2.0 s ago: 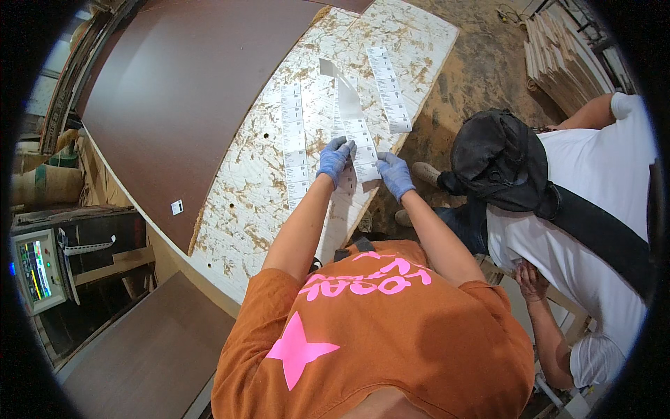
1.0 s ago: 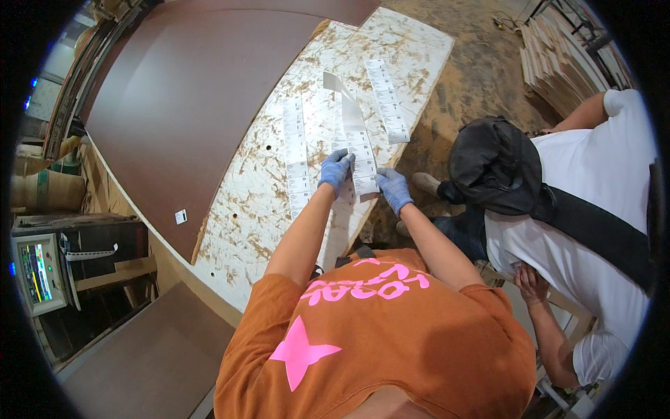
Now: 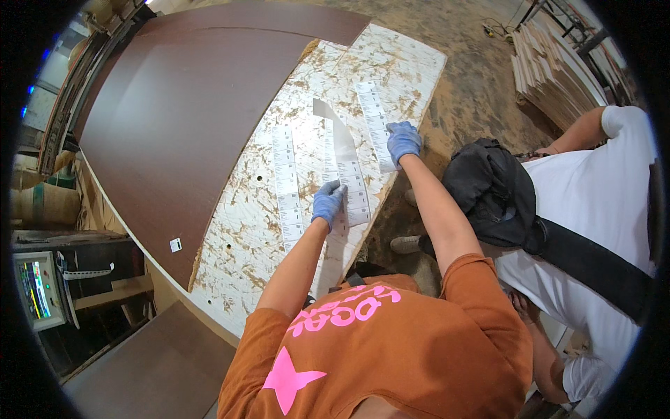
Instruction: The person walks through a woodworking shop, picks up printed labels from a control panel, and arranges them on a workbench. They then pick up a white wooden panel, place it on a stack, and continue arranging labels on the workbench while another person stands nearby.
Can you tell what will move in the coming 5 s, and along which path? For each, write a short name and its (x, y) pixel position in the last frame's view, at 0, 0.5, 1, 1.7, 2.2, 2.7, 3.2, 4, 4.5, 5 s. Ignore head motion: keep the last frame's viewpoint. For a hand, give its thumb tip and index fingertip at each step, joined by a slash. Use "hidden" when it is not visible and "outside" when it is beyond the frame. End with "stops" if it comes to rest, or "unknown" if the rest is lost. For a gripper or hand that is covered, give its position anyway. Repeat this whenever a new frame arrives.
curled white label strip: (347, 159) (348, 161) (346, 161) (354, 159) (347, 169) (344, 171) (345, 171) (345, 171) (353, 167) (364, 160)
left hand: (345, 186)/(341, 183) (344, 181)/(340, 178) (343, 181)/(339, 176) (334, 194)/(331, 183) (336, 208)/(332, 197) (336, 209)/(331, 200) (336, 214)/(334, 204) (339, 218)/(338, 207) (340, 219)/(338, 208) (346, 236)/(345, 223)
right hand: (394, 134)/(388, 126) (387, 189)/(385, 183) (366, 199)/(367, 195) (371, 199)/(371, 197) (369, 207)/(368, 205) (366, 213)/(368, 208) (368, 215)/(369, 210) (369, 217)/(370, 212) (373, 212)/(374, 208) (380, 205)/(381, 202)

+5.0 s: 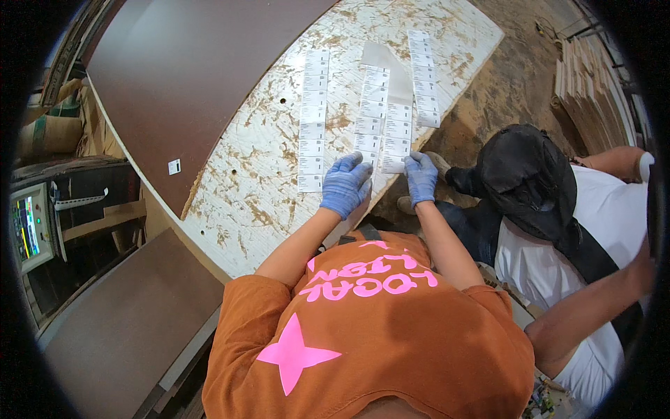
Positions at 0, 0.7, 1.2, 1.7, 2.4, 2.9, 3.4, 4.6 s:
left hand: (366, 182)/(368, 168) (360, 193)/(358, 173) (363, 260)/(374, 251) (360, 275)/(372, 267) (371, 297)/(376, 286) (364, 294)/(367, 282) (370, 291)/(373, 279) (384, 288)/(391, 275)
right hand: (406, 158)/(407, 155) (402, 147)/(413, 139) (387, 278)/(389, 273) (390, 333)/(389, 332) (473, 315)/(479, 325) (445, 308)/(459, 303) (452, 314)/(462, 316) (447, 313)/(441, 311)

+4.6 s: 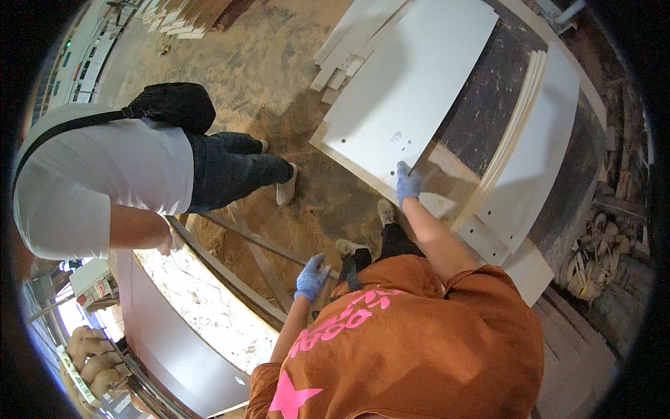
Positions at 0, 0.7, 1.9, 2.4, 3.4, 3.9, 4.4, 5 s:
wide white drilled wooden panels: (410, 89) (416, 66) (404, 141) (403, 140) (405, 134) stops
left hand: (330, 265)/(322, 253) (348, 123)/(331, 123) (306, 265)/(291, 253) (257, 303)/(236, 302) stops
right hand: (397, 163)/(400, 168) (413, 149)/(415, 151) (409, 206)/(409, 192) (409, 206)/(408, 190) (408, 204)/(404, 183) (408, 207)/(401, 184) (407, 205)/(399, 184) (408, 201)/(407, 183)

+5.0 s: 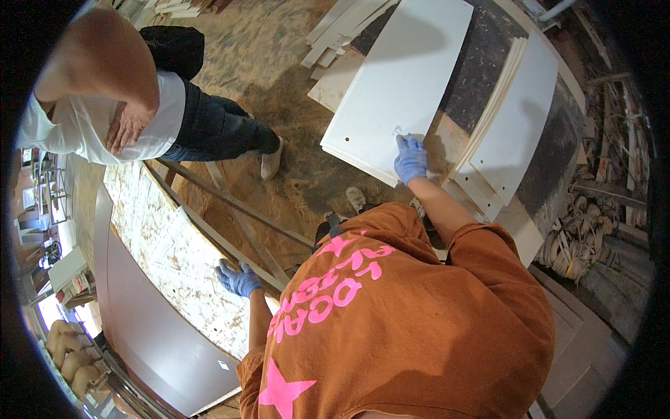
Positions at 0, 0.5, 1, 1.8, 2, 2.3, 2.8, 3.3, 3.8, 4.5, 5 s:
wide white drilled wooden panels: (404, 82) (404, 82) (404, 82) (397, 80) (397, 76) (396, 69) (400, 71) (392, 51) stops
left hand: (242, 265)/(221, 261) (245, 260)/(225, 258) (246, 259)/(226, 258) (243, 264)/(222, 261) (243, 264)/(222, 262) (244, 263)/(223, 261) (246, 260)/(226, 258) (245, 260)/(225, 259) (212, 255)/(201, 259) (156, 198)/(147, 203) (163, 184)/(157, 187)
right hand: (401, 155)/(399, 137) (406, 147)/(400, 129) (407, 143)/(403, 126) (380, 172)/(380, 140) unknown

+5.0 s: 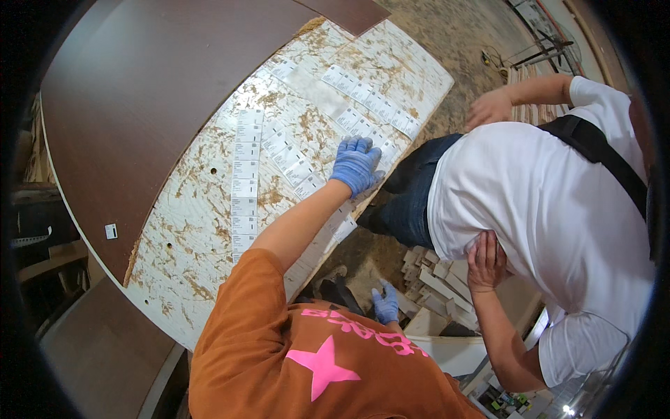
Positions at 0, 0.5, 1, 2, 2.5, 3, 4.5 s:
left hand: (381, 172)/(377, 153) (357, 154)/(349, 133) (354, 153)/(347, 134) (292, 136)/(283, 122) (219, 165)/(211, 157) stops

